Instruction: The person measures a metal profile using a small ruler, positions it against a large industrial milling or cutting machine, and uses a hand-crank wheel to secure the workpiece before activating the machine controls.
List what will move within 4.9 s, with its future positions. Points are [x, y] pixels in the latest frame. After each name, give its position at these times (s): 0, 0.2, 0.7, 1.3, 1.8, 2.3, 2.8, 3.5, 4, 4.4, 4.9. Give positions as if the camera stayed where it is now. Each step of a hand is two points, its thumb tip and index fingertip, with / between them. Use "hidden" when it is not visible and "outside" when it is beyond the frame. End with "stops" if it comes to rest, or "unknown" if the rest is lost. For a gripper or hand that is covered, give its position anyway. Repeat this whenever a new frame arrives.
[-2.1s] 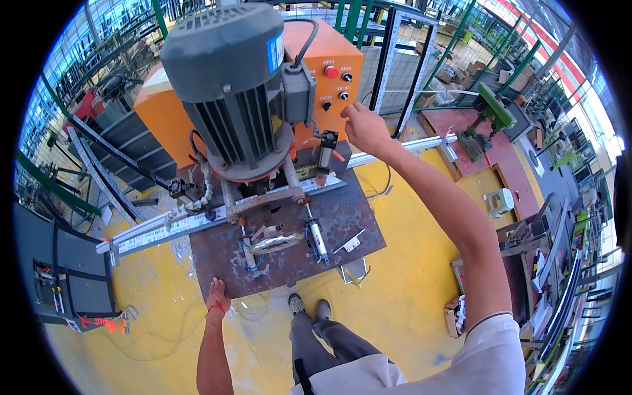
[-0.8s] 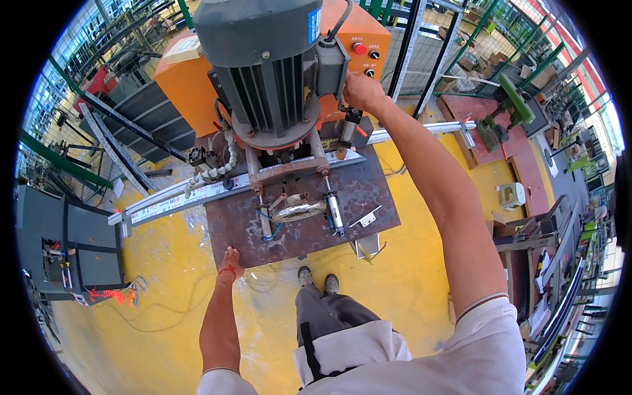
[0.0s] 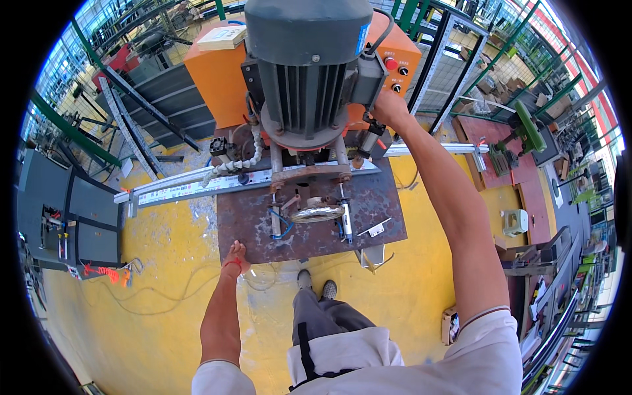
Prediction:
right hand: [375, 106]/[372, 82] [374, 104]/[371, 84] [375, 104]/[375, 91] [371, 111]/[375, 100] [369, 109]/[371, 70] unknown

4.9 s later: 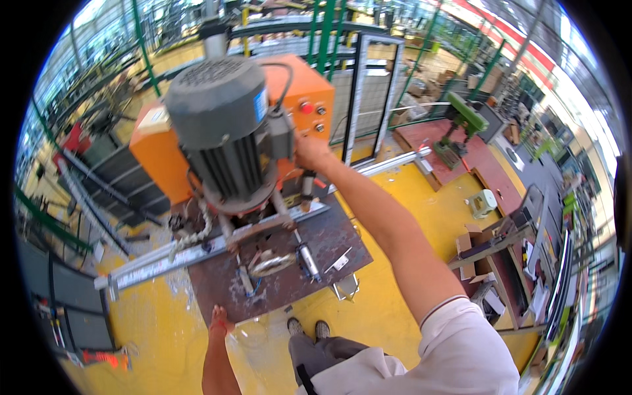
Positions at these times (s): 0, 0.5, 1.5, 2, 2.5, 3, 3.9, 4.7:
long grey metal profile with white film: [217, 246] [217, 246] [217, 246] [217, 246] [217, 246] [217, 246] [220, 239] [204, 248]
small silver lock body: [341, 262] [341, 262] [341, 262] [341, 262] [341, 262] [341, 262] [324, 204] hidden
left hand: [227, 324]/[218, 308] [225, 322]/[216, 306] [225, 320]/[215, 305] [226, 323]/[215, 306] [228, 324]/[213, 309] [222, 326]/[212, 308] [161, 273]/[165, 277] [159, 266]/[161, 267]
right hand: [294, 154]/[294, 132] [298, 149]/[299, 138] [375, 218]/[379, 218] [321, 152]/[327, 150] [319, 107]/[318, 118] [334, 209]/[339, 208] [327, 211]/[331, 207] [325, 206]/[327, 205]

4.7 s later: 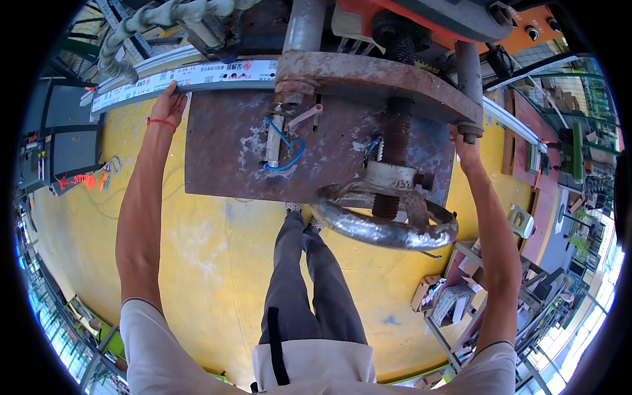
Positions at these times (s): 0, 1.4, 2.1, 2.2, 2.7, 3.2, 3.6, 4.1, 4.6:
long grey metal profile with white film: [247, 75] [265, 197] [263, 194] [262, 194] [267, 194] [263, 196] stops
small silver lock body: hidden [435, 223] [484, 235] [481, 252] [361, 292] [355, 280] [349, 208] [326, 203] [326, 206]
left hand: [172, 83]/[175, 84] [167, 184]/[177, 187] [309, 223]/[311, 212] [324, 226]/[328, 213] [330, 216]/[340, 206] [303, 210]/[309, 200] [291, 208]/[292, 194] [297, 209]/[295, 197] [297, 204]/[294, 202]
right hand: [447, 120]/[448, 120] [428, 223]/[434, 218] [484, 232]/[475, 228] [497, 249]/[476, 230] [364, 291]/[355, 275] [364, 285]/[352, 276] [356, 228]/[358, 213] [344, 213]/[339, 202] [356, 213]/[357, 201]

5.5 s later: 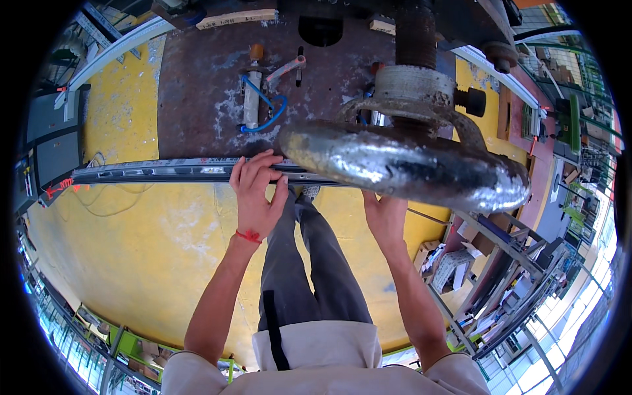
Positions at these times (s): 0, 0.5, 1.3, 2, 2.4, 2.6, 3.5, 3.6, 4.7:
long grey metal profile with white film: [245, 171] [228, 164] [214, 164] [180, 164] [187, 163] [196, 163] [195, 163] [202, 163] [219, 165]
left hand: [279, 183]/[276, 184] [277, 180]/[274, 173] [287, 178]/[261, 149] [284, 169]/[273, 155] [282, 173]/[275, 164] [281, 173]/[270, 176] [279, 172]/[271, 172] [275, 175]/[269, 165] [281, 172]/[280, 152]
right hand: [365, 189]/[371, 177] [369, 184]/[374, 172] [373, 176]/[380, 158] [367, 170]/[373, 176] [364, 176]/[373, 180] [365, 172]/[373, 176] stops

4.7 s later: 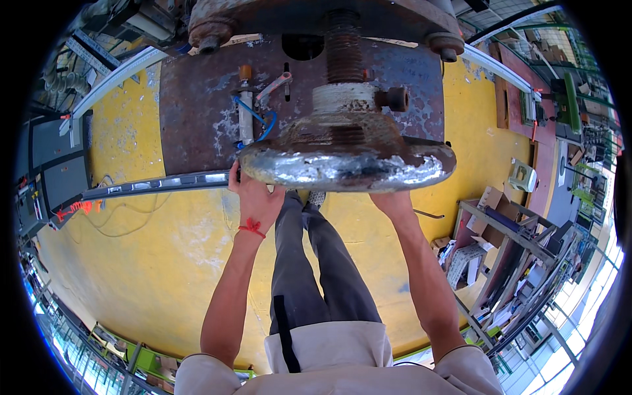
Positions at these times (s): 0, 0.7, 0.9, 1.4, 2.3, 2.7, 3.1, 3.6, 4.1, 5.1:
long grey metal profile with white film: [222, 180] [195, 179] [195, 180] [235, 175] [228, 180] stops
small silver lock body: hidden hidden hidden [318, 170] [371, 135] [395, 119] stops
worn pinkish clamp lever: [275, 85] [275, 85] [275, 85] [275, 85] [275, 85] [275, 85] [282, 83] [294, 88] [308, 79] [309, 77]
left hand: [280, 183]/[277, 163] [279, 175]/[272, 166] [281, 176]/[272, 166] [276, 170]/[274, 168] [238, 138]/[238, 128] [248, 83]/[253, 77] [267, 84]/[275, 78] [269, 83]/[286, 77] [274, 83]/[290, 77] [277, 84]/[290, 78]
right hand: [357, 174]/[366, 175] [353, 171]/[359, 171] [354, 172]/[362, 172] [361, 166]/[363, 168] [443, 123]/[447, 132] [297, 104]/[314, 110] [268, 94]/[292, 96] [302, 103]/[309, 89] [308, 95]/[315, 97] [301, 100]/[309, 101]

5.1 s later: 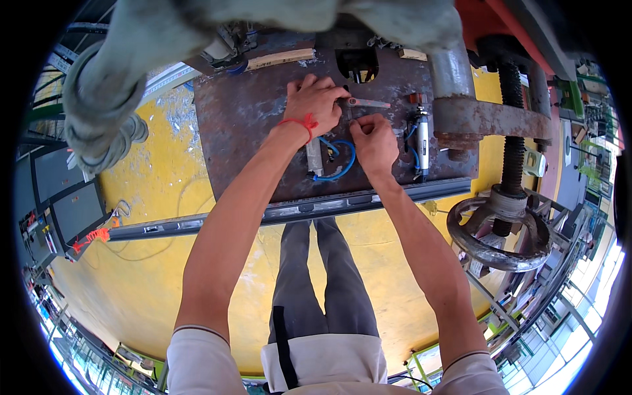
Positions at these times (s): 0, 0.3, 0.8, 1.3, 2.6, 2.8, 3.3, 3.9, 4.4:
worn pinkish clamp lever: [369, 103] [368, 103] [367, 103] [367, 103] [367, 101] [367, 101] [367, 102] [362, 100] [355, 100]
right hand: [355, 123]/[362, 123] [353, 122]/[362, 122] [353, 124]/[361, 121] [353, 123]/[361, 122] [352, 126]/[360, 125] [353, 125]/[361, 124] [353, 124]/[362, 123] [351, 125]/[357, 124] [381, 110]/[391, 101]

